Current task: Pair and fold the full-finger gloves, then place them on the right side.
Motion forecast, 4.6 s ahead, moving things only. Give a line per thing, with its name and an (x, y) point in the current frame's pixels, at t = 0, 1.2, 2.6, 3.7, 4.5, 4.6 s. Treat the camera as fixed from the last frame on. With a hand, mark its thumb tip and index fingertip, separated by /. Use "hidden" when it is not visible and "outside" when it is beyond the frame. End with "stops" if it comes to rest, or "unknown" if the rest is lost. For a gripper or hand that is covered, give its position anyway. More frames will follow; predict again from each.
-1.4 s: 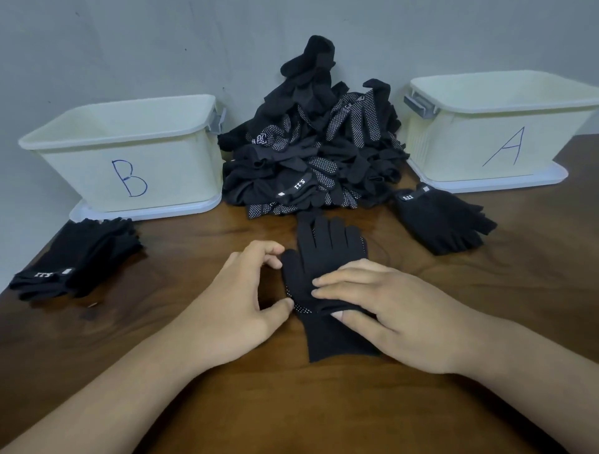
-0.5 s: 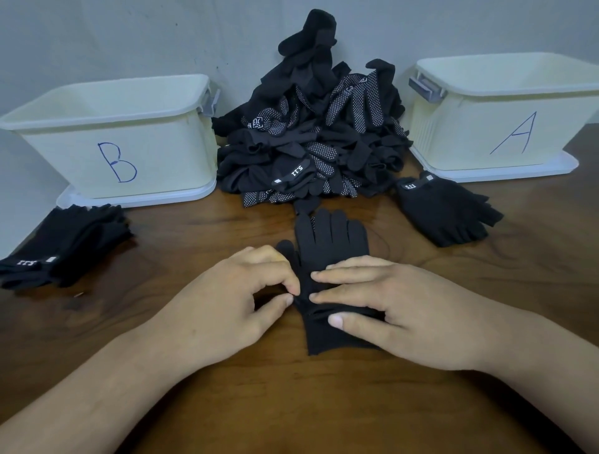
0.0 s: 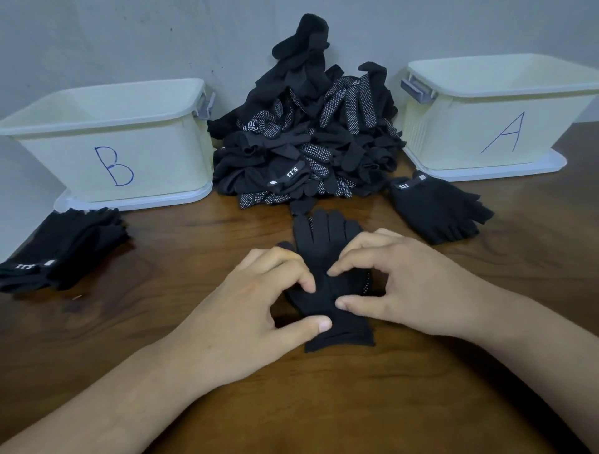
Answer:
left hand: (331, 325)/(318, 296) (328, 313)/(315, 331) (312, 236)/(320, 233) (293, 259)/(291, 264) unknown
right hand: (338, 304)/(326, 274) (368, 283)/(368, 292) (350, 272)/(350, 258) (344, 305)/(338, 297) (336, 308)/(336, 302) (335, 293)/(335, 285)

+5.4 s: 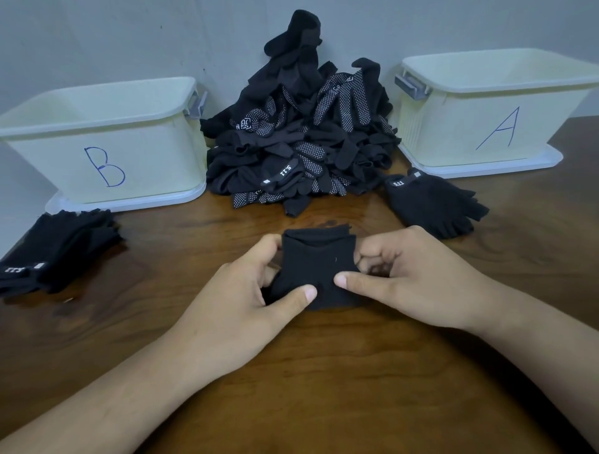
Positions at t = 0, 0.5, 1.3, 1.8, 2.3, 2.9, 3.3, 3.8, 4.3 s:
pair of black full-finger gloves: (318, 269) (318, 267) (322, 272) (322, 270) (324, 253) (400, 196) (574, 171) (546, 176) (554, 176)
left hand: (314, 285)/(313, 242) (308, 269)/(289, 226) (311, 293)/(312, 277) (297, 239)/(296, 235) (283, 238)/(289, 199) (370, 198)/(372, 172) (559, 158)/(556, 149) (556, 186)/(531, 172) (550, 188)/(541, 169)
right hand: (340, 279)/(372, 290) (332, 267)/(359, 272) (319, 300)/(306, 257) (335, 246)/(320, 248) (339, 227)/(325, 223) (415, 194)/(429, 157) (597, 164)/(591, 149) (570, 177)/(570, 166) (580, 173)/(566, 161)

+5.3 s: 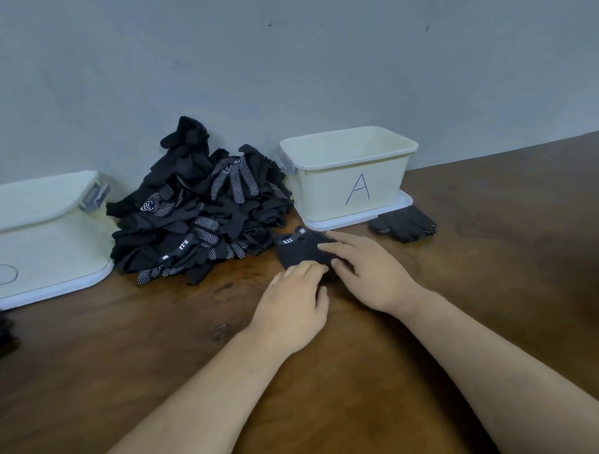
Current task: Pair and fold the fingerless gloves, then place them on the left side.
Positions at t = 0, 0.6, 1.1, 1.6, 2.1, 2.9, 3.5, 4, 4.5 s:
black fingerless 5.11 glove: (307, 253) (255, 309) (207, 311) (205, 334) (210, 331) (201, 328) (199, 327) (194, 327) (194, 327)
black fingerless 5.11 glove: (163, 249) (163, 249) (163, 249) (163, 249) (163, 249) (162, 229) (169, 198) (211, 199) (220, 201)
left hand: (326, 284)/(329, 262) (235, 350)/(240, 296) (168, 281)/(177, 271) (185, 315)/(194, 303) (189, 319)/(193, 304) (177, 315)/(182, 298) (178, 313)/(181, 298) (155, 298)/(158, 287) (160, 299)/(160, 289)
right hand: (335, 259)/(319, 243) (261, 318)/(247, 316) (228, 247)/(219, 251) (221, 313)/(211, 303) (236, 309)/(214, 307) (159, 225)/(172, 223) (184, 164)/(194, 183) (195, 214)/(191, 191) (145, 238)/(132, 216)

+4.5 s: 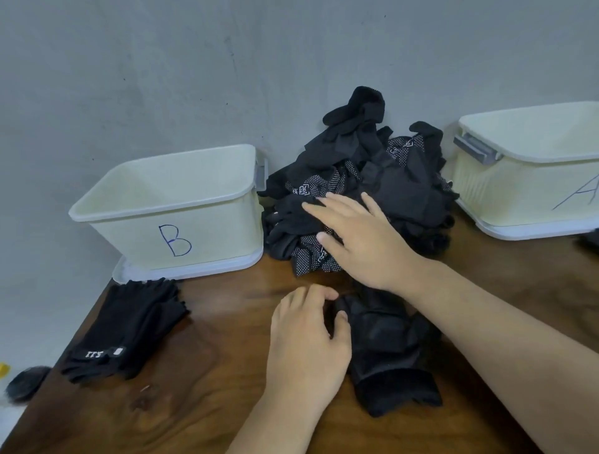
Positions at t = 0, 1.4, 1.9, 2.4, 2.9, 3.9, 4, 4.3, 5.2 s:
black fingerless 5.11 glove: hidden hidden hidden (317, 186) (319, 190) (354, 191) (347, 193) (345, 203) (392, 178)
left hand: (343, 304)/(341, 292) (331, 294)/(310, 261) (334, 297)/(317, 265) (334, 297)/(319, 268) (332, 295)/(316, 263) (344, 280)/(321, 225) (344, 283)/(329, 229) (341, 287)/(322, 234) (297, 269)/(301, 245)
right hand: (321, 229)/(306, 202) (315, 231)/(306, 206) (362, 167)/(365, 147) (351, 191)/(328, 197) (335, 191)/(330, 163) (342, 146)/(346, 162) (336, 151)/(340, 170) (338, 159)/(339, 179) (402, 129)/(392, 141)

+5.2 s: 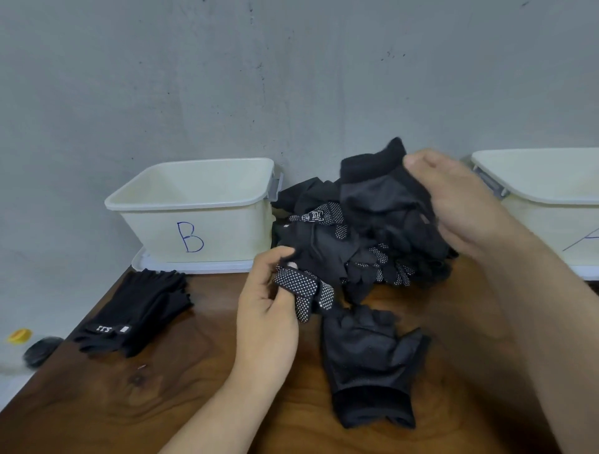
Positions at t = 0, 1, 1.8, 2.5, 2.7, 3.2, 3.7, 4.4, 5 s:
black fingerless 5.11 glove: (371, 365) (371, 365) (371, 365) (407, 389) (437, 408) (456, 447) stops
black fingerless 5.11 glove: (391, 201) (442, 301) (444, 320) (462, 275) (448, 285) (426, 308) (428, 372) (423, 378) (429, 382)
left hand: (293, 276)/(298, 253) (445, 267)/(436, 281) (448, 280)/(445, 286) (417, 408)/(433, 366) (454, 430)/(471, 388) (322, 306)/(340, 326) (359, 326)/(379, 326) (421, 408)/(420, 395) (408, 383)/(413, 369)
right hand: (404, 157)/(394, 167) (495, 261)/(448, 269) (471, 281)/(439, 279) (508, 261)/(487, 252) (485, 273)/(467, 256) (453, 295)/(438, 282) (447, 358)/(425, 343) (481, 403)/(477, 383) (498, 368)/(482, 372)

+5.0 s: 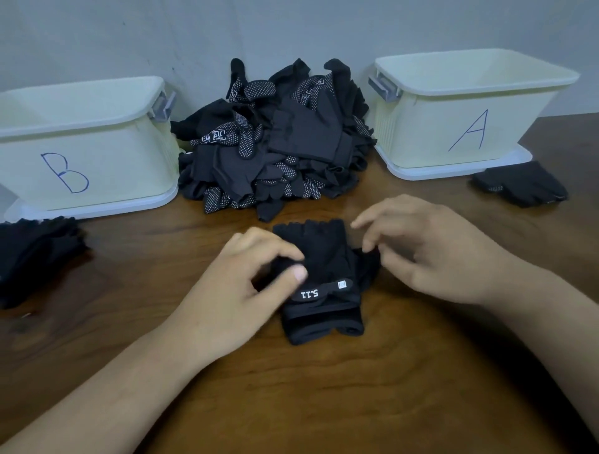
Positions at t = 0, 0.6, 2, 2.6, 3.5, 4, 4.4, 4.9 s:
black fingerless 5.11 glove: (321, 304) (322, 295) (330, 285) (336, 279) (337, 273) (321, 242) (281, 231) outside
black fingerless 5.11 glove: (318, 267) (318, 263) (321, 259) (325, 258) (330, 251) (321, 226) (293, 216) (81, 210)
left hand: (299, 270)/(305, 259) (279, 270)/(278, 233) (334, 283)/(326, 229) (333, 290)/(339, 244) (343, 287)/(300, 200) (305, 263)/(301, 198) (277, 260)/(267, 177) (68, 253)/(48, 165)
right hand: (381, 247)/(367, 252) (325, 295)/(298, 264) (342, 256)/(322, 259) (386, 244)/(379, 240) (345, 226)/(356, 238) (355, 209)/(356, 212) (315, 255)/(309, 188) (110, 222)/(116, 167)

